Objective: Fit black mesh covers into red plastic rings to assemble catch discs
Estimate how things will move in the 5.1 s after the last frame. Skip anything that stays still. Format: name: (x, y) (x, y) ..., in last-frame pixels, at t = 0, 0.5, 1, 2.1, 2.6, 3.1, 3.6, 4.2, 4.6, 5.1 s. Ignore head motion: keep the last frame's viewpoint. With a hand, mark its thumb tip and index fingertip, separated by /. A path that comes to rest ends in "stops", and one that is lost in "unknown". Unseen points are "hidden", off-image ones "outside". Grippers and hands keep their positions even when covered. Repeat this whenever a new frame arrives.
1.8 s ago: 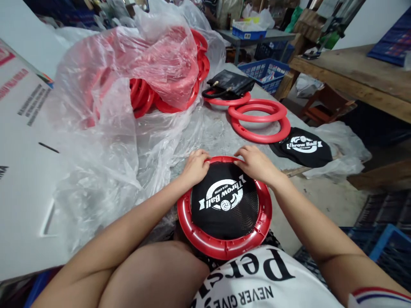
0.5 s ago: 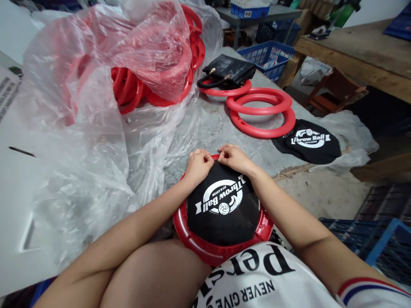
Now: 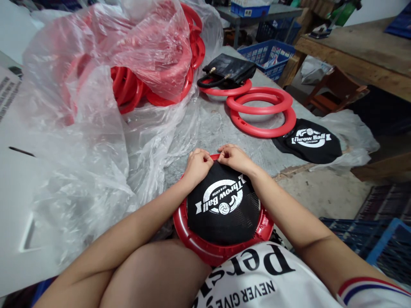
left hand: (209, 161)/(211, 164) (209, 160)/(210, 164) (203, 159)/(211, 158) (204, 164)/(205, 166) (202, 163)/(204, 166) (202, 163)/(204, 166) (196, 164)/(202, 162) (200, 170)/(200, 173) (198, 168)/(196, 171) (195, 170)/(194, 172)
right hand: (220, 160)/(221, 162) (221, 159)/(221, 161) (223, 154)/(219, 153) (212, 162)/(212, 163) (212, 161)/(213, 163) (213, 159)/(214, 162) (214, 157)/(209, 158) (205, 167)/(206, 169) stops

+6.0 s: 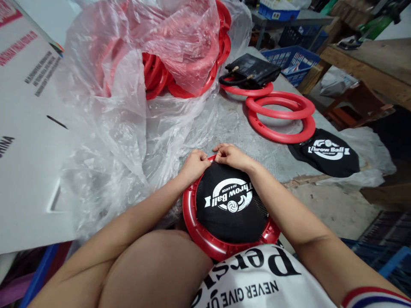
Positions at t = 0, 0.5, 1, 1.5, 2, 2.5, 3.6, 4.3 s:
left hand: (207, 163)/(206, 165) (207, 163)/(206, 164) (208, 161)/(209, 163) (218, 157)/(223, 156) (228, 157)/(231, 159) (229, 155)/(230, 157) (226, 153)/(228, 156) (216, 161)/(220, 161)
right hand: (216, 160)/(217, 162) (216, 160)/(218, 162) (219, 162)/(215, 161) (247, 158)/(248, 153) (235, 156)/(236, 159) (234, 156)/(235, 156) (236, 153)/(236, 156) (238, 150)/(233, 149)

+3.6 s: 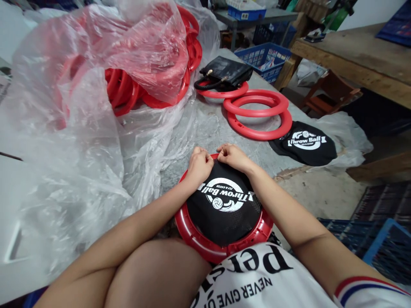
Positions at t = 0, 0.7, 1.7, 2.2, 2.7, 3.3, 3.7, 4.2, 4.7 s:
left hand: (209, 159)/(211, 162) (199, 169)/(204, 169) (210, 171)/(211, 164) (210, 165)/(209, 163) (209, 165)/(209, 166) (208, 162)/(209, 165) stops
right hand: (220, 157)/(220, 160) (221, 154)/(216, 153) (228, 160)/(223, 154) (227, 160)/(223, 154) (227, 159)/(223, 154) (217, 162)/(217, 163) stops

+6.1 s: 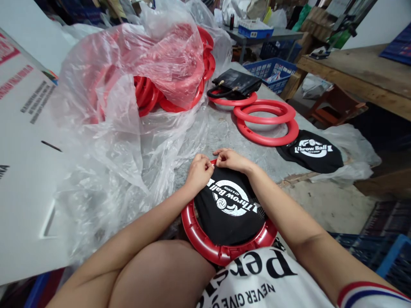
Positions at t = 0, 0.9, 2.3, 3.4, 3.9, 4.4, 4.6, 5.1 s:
red plastic ring: (229, 213) (228, 212) (222, 206) (231, 208) stops
black Throw Ball mesh cover: (229, 204) (229, 205) (223, 198) (232, 200) stops
left hand: (211, 167)/(211, 169) (207, 167)/(209, 169) (213, 158)/(218, 158) (219, 159)/(220, 162) (218, 159)/(219, 161) (217, 159)/(219, 162) (216, 159)/(219, 162) (210, 161)/(218, 159)
right hand: (218, 165)/(218, 167) (216, 164)/(217, 166) (236, 161)/(232, 156) (228, 162)/(227, 162) (228, 159)/(229, 161) (228, 159)/(229, 161) (228, 159)/(229, 161) (230, 158)/(226, 153)

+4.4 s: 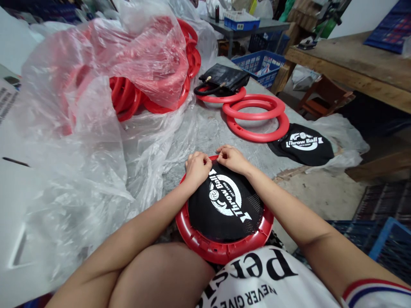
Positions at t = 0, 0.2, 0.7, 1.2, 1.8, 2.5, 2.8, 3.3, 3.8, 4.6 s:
left hand: (207, 160)/(210, 163) (207, 160)/(210, 163) (201, 163)/(209, 160) (204, 165)/(205, 168) (202, 165)/(203, 167) (200, 164)/(201, 166) (199, 165)/(201, 166) (194, 166)/(201, 163) (200, 169)/(201, 170) (196, 170)/(196, 173)
right hand: (219, 159)/(220, 162) (219, 159)/(220, 161) (221, 158)/(217, 153) (212, 159)/(211, 163) (211, 163)/(212, 164) (211, 161)/(211, 164) (211, 161)/(211, 164) (210, 161)/(203, 158) (207, 168)/(203, 168) (204, 167)/(204, 169)

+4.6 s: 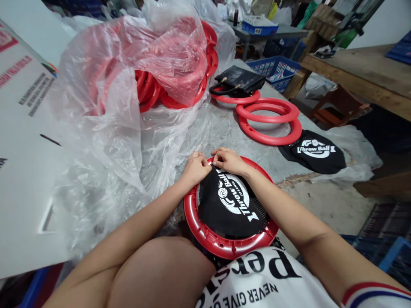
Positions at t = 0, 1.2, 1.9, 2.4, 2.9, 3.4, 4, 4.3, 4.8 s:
left hand: (206, 165)/(207, 168) (207, 165)/(206, 167) (207, 164)/(205, 167) (207, 162)/(209, 162) (217, 163)/(218, 164) (216, 159)/(218, 163) (217, 168)/(216, 166) (218, 164)/(218, 163) (217, 166)/(216, 160)
right hand: (214, 163)/(215, 165) (214, 162)/(215, 165) (213, 162)/(214, 164) (216, 163)/(216, 163) (235, 166)/(230, 160) (234, 163)/(228, 160) stops

